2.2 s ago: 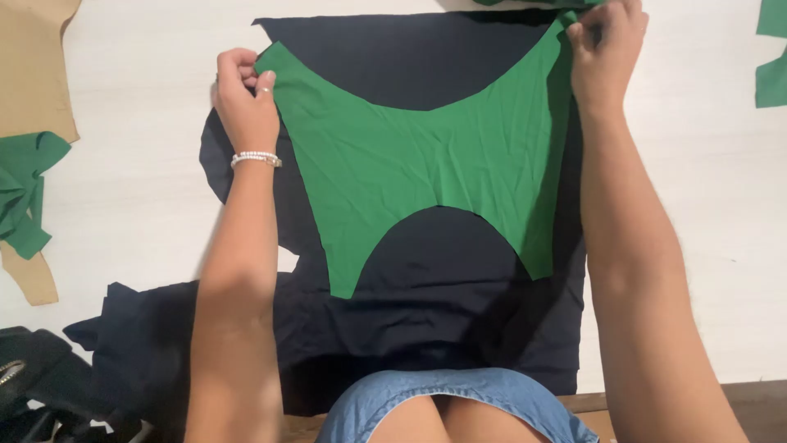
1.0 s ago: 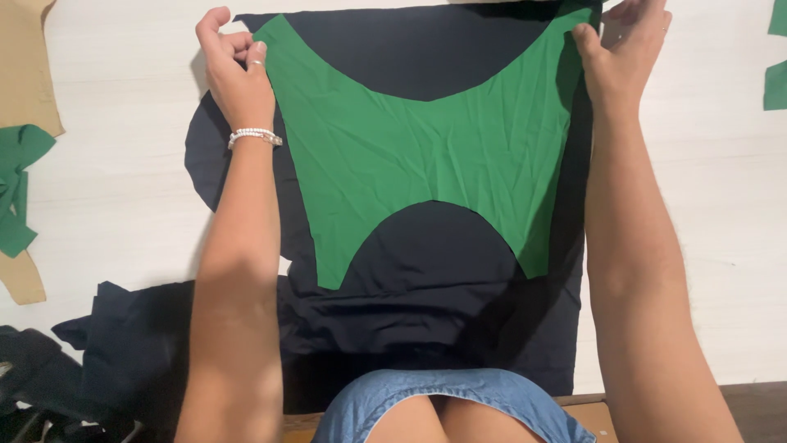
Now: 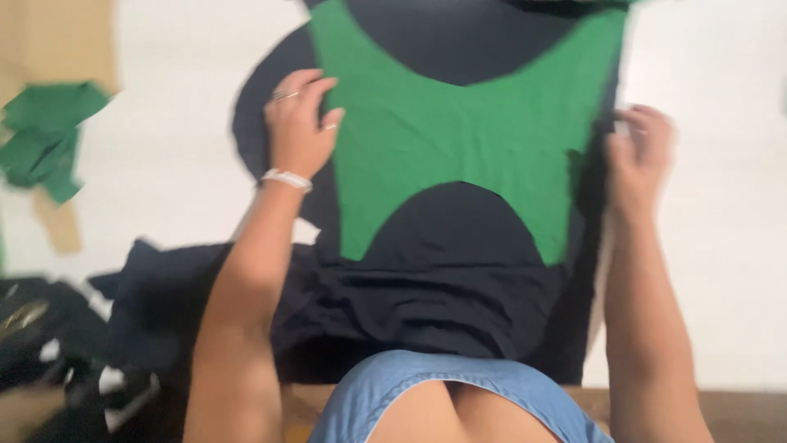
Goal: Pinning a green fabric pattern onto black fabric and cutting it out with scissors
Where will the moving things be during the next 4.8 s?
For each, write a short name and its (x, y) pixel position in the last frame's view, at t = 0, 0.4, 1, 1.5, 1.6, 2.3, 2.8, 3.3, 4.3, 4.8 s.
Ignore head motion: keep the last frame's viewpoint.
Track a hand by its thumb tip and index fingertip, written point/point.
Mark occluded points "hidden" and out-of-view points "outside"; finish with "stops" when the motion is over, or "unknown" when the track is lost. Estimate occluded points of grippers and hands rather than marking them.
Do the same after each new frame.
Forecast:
left hand: (336, 117)/(332, 84) (337, 123)/(329, 97) (380, 72)/(352, 19) (363, 80)/(334, 28) (364, 80)/(334, 29) (358, 86)/(321, 33) (354, 305)/(345, 279) (335, 333)/(335, 323) (352, 292)/(352, 273) (348, 279)/(351, 259)
right hand: (615, 138)/(621, 116) (596, 151)/(604, 134) (536, 57)/(591, 4) (537, 77)/(585, 16) (538, 77)/(584, 20) (573, 52)/(614, 0) (577, 307)/(610, 281) (562, 314)/(576, 307) (544, 267)/(570, 244) (556, 241)/(578, 252)

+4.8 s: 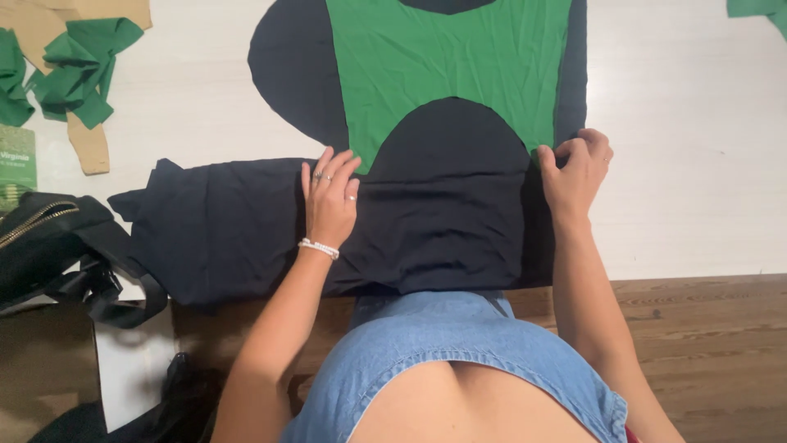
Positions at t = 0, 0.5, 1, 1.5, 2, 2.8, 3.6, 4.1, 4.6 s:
left hand: (356, 178)/(359, 160) (359, 164)/(360, 149) (358, 164)/(361, 150) (346, 111)/(344, 96) (355, 19)/(347, 6) (352, 17)/outside (360, 13)/outside (362, 12)/outside (367, 16)/outside
right hand: (541, 148)/(561, 156) (551, 145)/(563, 155) (554, 150)/(565, 159) (563, 116)/(572, 109) (530, 10)/outside outside outside outside outside

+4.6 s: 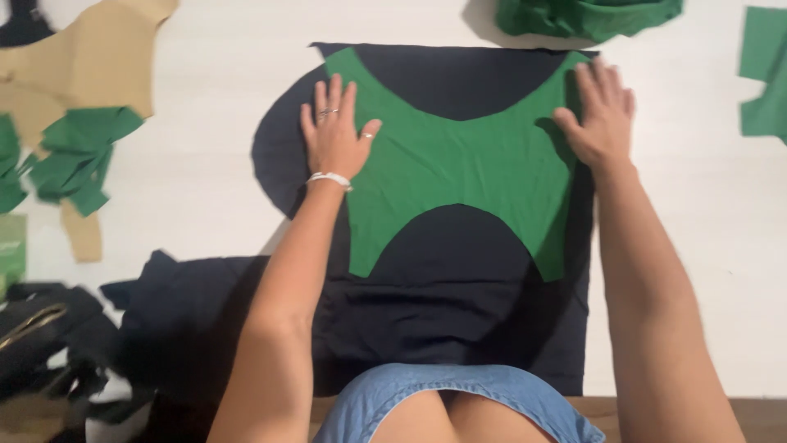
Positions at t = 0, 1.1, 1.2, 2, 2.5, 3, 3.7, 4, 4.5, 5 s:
left hand: (376, 122)/(352, 85) (407, 98)/(362, 58) (416, 102)/(372, 56) (435, 136)/(404, 89) (436, 132)/(405, 83) (294, 229)/(276, 204) (340, 263)/(359, 258) (354, 262)/(355, 261) (339, 269)/(358, 265) (350, 262)/(354, 261)
right hand: (555, 109)/(580, 62) (512, 130)/(557, 84) (506, 138)/(550, 86) (531, 96)/(570, 63) (550, 90)/(600, 57) (632, 294)/(652, 272) (579, 272)/(556, 268) (561, 270)/(550, 266) (561, 270)/(556, 265) (583, 285)/(578, 272)

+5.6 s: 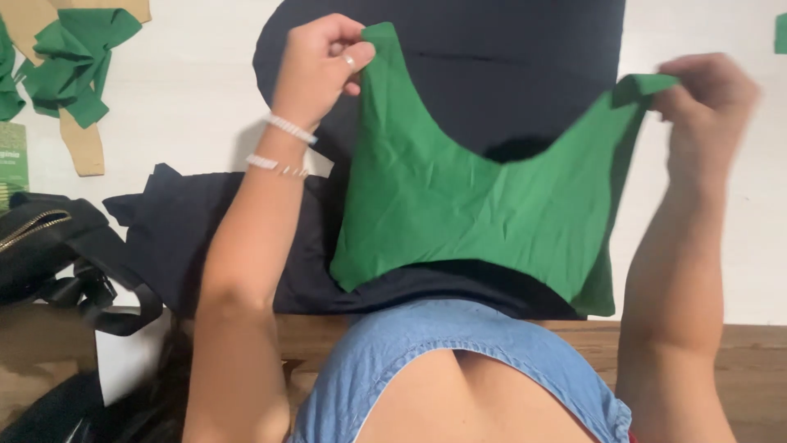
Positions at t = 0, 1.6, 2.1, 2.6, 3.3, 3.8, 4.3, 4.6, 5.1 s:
green fabric pattern piece: (480, 209) (472, 96) (474, 106) (477, 85) stops
left hand: (370, 51)/(369, 47) outside unknown
right hand: (653, 90)/(665, 69) outside outside (653, 80)/(662, 74) (554, 166)/(572, 134) (659, 228)/(661, 217) (662, 238)/(660, 227) stops

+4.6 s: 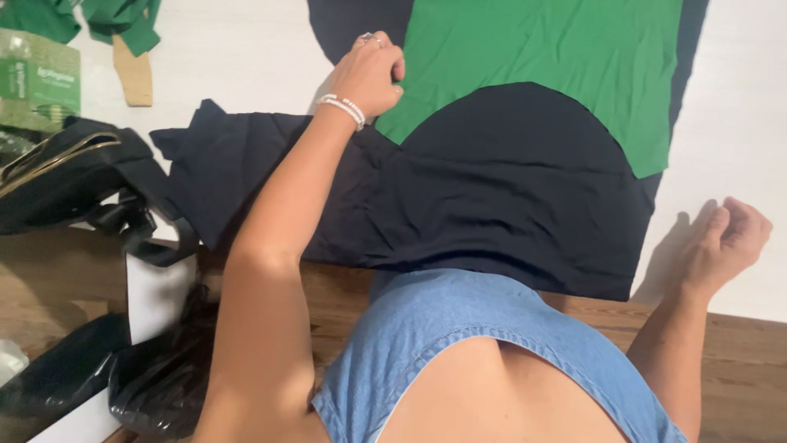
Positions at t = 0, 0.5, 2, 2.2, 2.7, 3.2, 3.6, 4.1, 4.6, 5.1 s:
green fabric pattern piece: (539, 37) (539, 37) (539, 37) (539, 37) (539, 37) (539, 37) (535, 21) outside outside outside
black fabric sheet: (494, 141) (494, 141) (494, 141) (494, 141) (494, 141) (494, 141) (478, 123) (481, 60) (488, 81) (520, 82)
left hand: (393, 86)/(396, 81) (393, 85)/(397, 75) (509, 93)/(516, 43) (466, 83)/(464, 31) (245, 160)/(214, 138) (258, 147)/(224, 126) (290, 111)/(249, 82) (293, 35)/(251, 2) (336, 78)/(333, 54) outside/(387, 4)
right hand: (726, 214)/(727, 203) (730, 215)/(731, 206) (570, 120)/(624, 85) (593, 138)/(643, 100) (767, 210)/outside (689, 213)/(740, 198) (568, 133)/(603, 89) (599, 42)/outside (655, 93)/(659, 86) (710, 69)/(709, 73)

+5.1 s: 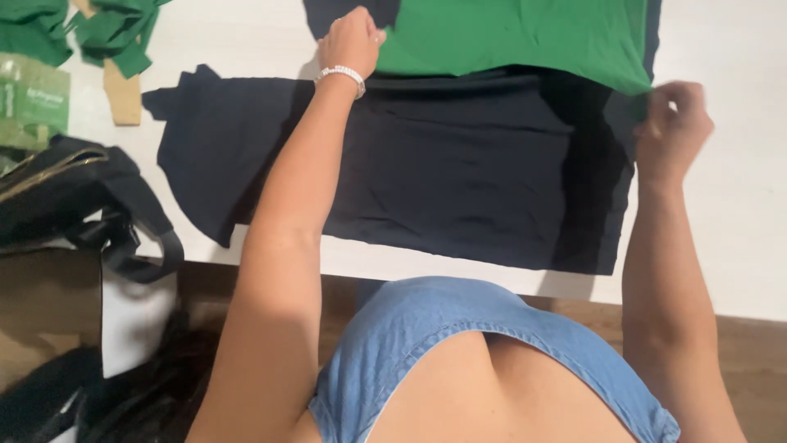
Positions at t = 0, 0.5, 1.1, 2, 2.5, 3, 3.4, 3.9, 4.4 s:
green fabric pattern piece: (516, 27) (527, 79) (574, 101) (527, 200) (527, 200) (527, 200) (527, 200) (495, 170) (479, 165)
left hand: (380, 30)/(372, 36) (350, 164)/(336, 137) (409, 149)/(404, 134) (489, 75)/(485, 45) (424, 37)/outside (436, 20)/outside (429, 21)/outside (390, 162)/(378, 165) (391, 148)/(378, 146)
right hand: (659, 92)/(658, 95) (619, 193)/(637, 166) (684, 226)/(689, 192) (732, 170)/(728, 153) outside outside (626, 11)/outside (634, 165)/(639, 171) (604, 160)/(615, 164)

